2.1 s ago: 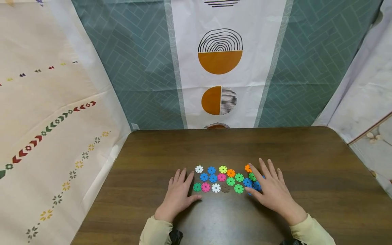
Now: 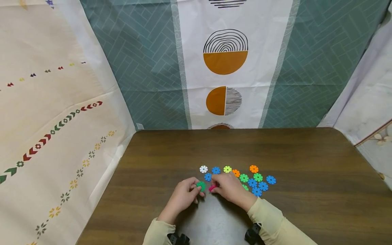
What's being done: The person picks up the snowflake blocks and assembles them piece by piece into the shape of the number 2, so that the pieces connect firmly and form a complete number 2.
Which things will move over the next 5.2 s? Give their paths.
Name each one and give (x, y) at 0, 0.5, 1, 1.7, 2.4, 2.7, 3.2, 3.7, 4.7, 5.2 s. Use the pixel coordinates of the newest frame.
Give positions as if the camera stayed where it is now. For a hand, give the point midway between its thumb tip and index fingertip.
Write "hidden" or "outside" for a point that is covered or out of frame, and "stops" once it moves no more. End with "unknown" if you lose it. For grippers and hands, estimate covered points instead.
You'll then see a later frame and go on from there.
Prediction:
dark green snowflake block: (201, 186) (209, 189) (218, 193) (220, 196) (212, 196) (208, 197) (207, 197) (206, 194) (210, 197) (211, 198)
pink snowflake block: (213, 188) (220, 189) (227, 193) (226, 197) (218, 192) (215, 193) (214, 192) (213, 190) (218, 198) (217, 199)
white snowflake block: (220, 187) (220, 187) (220, 187) (220, 187) (220, 187) (220, 188) (220, 188) (225, 187) (224, 197) (225, 197)
left hand: (200, 189) (208, 192) (218, 197) (222, 200) (218, 197) (214, 199) (213, 198) (213, 195) (216, 201) (223, 199)
right hand: (211, 190) (219, 192) (225, 196) (225, 198) (223, 187) (219, 189) (217, 190) (221, 190) (223, 200) (221, 200)

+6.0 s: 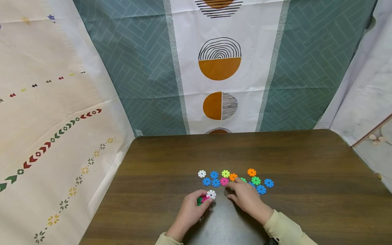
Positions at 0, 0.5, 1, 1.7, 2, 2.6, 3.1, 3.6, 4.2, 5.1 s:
dark green snowflake block: (200, 201) hidden hidden hidden hidden hidden hidden hidden hidden (207, 207)
pink snowflake block: (205, 199) (206, 197) (205, 198) (209, 197) (208, 195) (213, 188) (211, 187) (197, 185) (196, 190) (204, 195)
white snowflake block: (211, 195) (208, 194) (211, 194) (215, 194) (214, 191) (218, 185) (216, 183) (201, 181) (199, 186) (211, 192)
brown snowflake block: (229, 192) (230, 192) (227, 193) (224, 193) (222, 191) (224, 185) (222, 182) (206, 178) (206, 183) hidden
blue snowflake block: (216, 182) (216, 182) (216, 182) (216, 182) (216, 182) (216, 182) (216, 182) (216, 182) (217, 186) (223, 186)
left hand: (210, 198) (209, 193) (212, 196) (216, 196) (215, 193) (220, 189) (219, 183) (203, 181) (204, 186) (214, 191)
right hand: (225, 194) (226, 196) (226, 196) (223, 197) (222, 193) (224, 188) (220, 185) (213, 185) (214, 186) (220, 185)

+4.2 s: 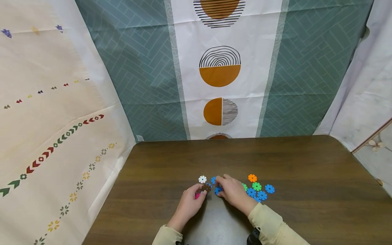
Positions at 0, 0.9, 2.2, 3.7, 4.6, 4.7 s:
dark green snowflake block: hidden (208, 212) (205, 219) (200, 224) stops
pink snowflake block: (197, 195) (205, 200) hidden hidden hidden hidden
white snowflake block: (200, 191) (211, 197) hidden (199, 203) stops
blue snowflake block: (218, 191) (224, 191) (219, 195) (207, 195) stops
blue snowflake block: (208, 185) (208, 185) (208, 185) (208, 185) (219, 188) (219, 190)
left hand: (205, 191) (215, 197) (217, 191) (209, 195) stops

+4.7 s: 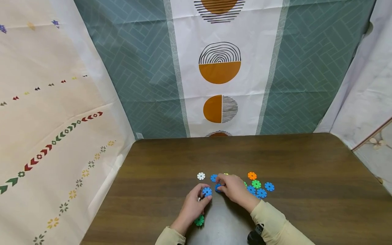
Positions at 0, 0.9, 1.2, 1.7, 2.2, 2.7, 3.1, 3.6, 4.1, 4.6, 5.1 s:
dark green snowflake block: (199, 220) (206, 221) (206, 222) (209, 225) (202, 231) (201, 231) (200, 232) (204, 228) (206, 229) (208, 231) (212, 235)
pink snowflake block: hidden hidden hidden hidden (201, 223) (200, 223) (201, 222) (203, 220) (204, 220) (207, 222) (209, 227)
white snowflake block: (199, 199) hidden hidden hidden hidden hidden hidden (205, 214) (206, 215) (207, 217) (208, 219)
blue snowflake block: (207, 192) (216, 193) (216, 193) (212, 194) (207, 200) (206, 199) (207, 201) (205, 196) (207, 195) (212, 197) (212, 200)
blue snowflake block: (219, 188) (222, 192) (223, 193) (217, 191) (214, 199) (213, 198) (213, 199) (213, 195) (216, 194) (220, 198) (216, 198)
white snowflake block: (201, 176) (201, 176) (201, 176) (201, 176) (201, 176) (208, 184) (210, 185) (218, 186) (224, 193) (226, 196) (224, 197)
left hand: (209, 193) (218, 194) (219, 195) (218, 193) (213, 201) (212, 201) (212, 203) (211, 195) (212, 195) (218, 198) (221, 199)
right hand: (215, 187) (223, 195) (223, 195) (217, 190) (207, 180) (207, 184) (207, 185) (216, 187) (221, 191) (222, 196) (220, 192)

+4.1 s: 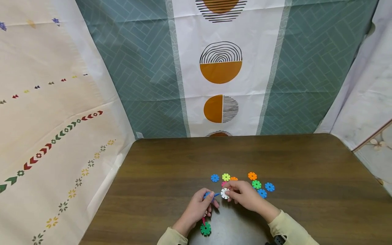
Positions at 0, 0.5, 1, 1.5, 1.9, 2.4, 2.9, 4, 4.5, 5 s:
dark green snowflake block: (206, 229) (209, 231) (212, 235) (209, 233) (213, 233) (221, 231) (220, 232) (218, 238) stops
pink snowflake block: (204, 220) (207, 222) (210, 227) (205, 226) (208, 227) (215, 226) (214, 227) (212, 231) (216, 231) (213, 234)
white snowflake block: (206, 216) (207, 218) (208, 220) (202, 218) (203, 219) (208, 221) (207, 221) (207, 224) (209, 225) (206, 228)
brown snowflake block: hidden hidden hidden (203, 211) (204, 212) (208, 214) hidden hidden hidden (205, 220)
blue snowflake block: (207, 195) (212, 197) (212, 200) (204, 199) (206, 206) (207, 206) (205, 201) hidden hidden (205, 212)
blue snowflake block: (216, 195) (220, 198) (216, 198) (212, 199) (209, 199) hidden hidden (209, 199) (209, 202) (208, 205)
white snowflake block: (225, 193) (226, 196) (224, 197) (216, 194) (214, 193) (211, 191) (212, 192) (215, 194) (214, 194) (212, 199)
blue snowflake block: (215, 178) (215, 178) (215, 178) (215, 178) (216, 180) (219, 184) (223, 187) (223, 193) (222, 191) (217, 195)
left hand: (213, 196) (218, 198) (221, 200) (213, 197) (211, 196) (210, 196) (213, 192) (218, 196) (218, 195) (210, 196)
right hand: (222, 191) (223, 196) (220, 192) (217, 180) (214, 180) (217, 183) (221, 189) (221, 195) (220, 194) (224, 190)

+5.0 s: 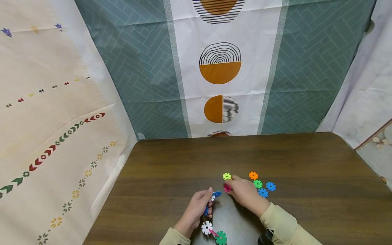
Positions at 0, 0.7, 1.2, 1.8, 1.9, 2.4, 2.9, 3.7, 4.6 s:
dark green snowflake block: (221, 238) (224, 232) (225, 234) (229, 236) (229, 236) (232, 235) (228, 238) stops
pink snowflake block: (214, 233) (217, 228) (218, 231) (221, 232) (222, 231) (224, 233) (220, 235) stops
white snowflake block: (207, 227) (210, 225) (211, 226) (214, 228) (215, 228) (217, 230) (213, 231) stops
brown snowflake block: (205, 219) (208, 217) (210, 218) (212, 220) (212, 220) (212, 223) (208, 224) stops
white snowflake block: (212, 198) (206, 192) (209, 193) (212, 195) (216, 198) (213, 200) stops
pink snowflake block: (227, 188) (226, 188) (226, 190) (225, 193) (225, 192) (223, 192) stops
left hand: (210, 195) (212, 193) (216, 194) (218, 194) (218, 191) (217, 189) stops
right hand: (224, 190) (223, 189) (223, 189) (221, 191) (221, 189) (219, 188) (225, 179) stops

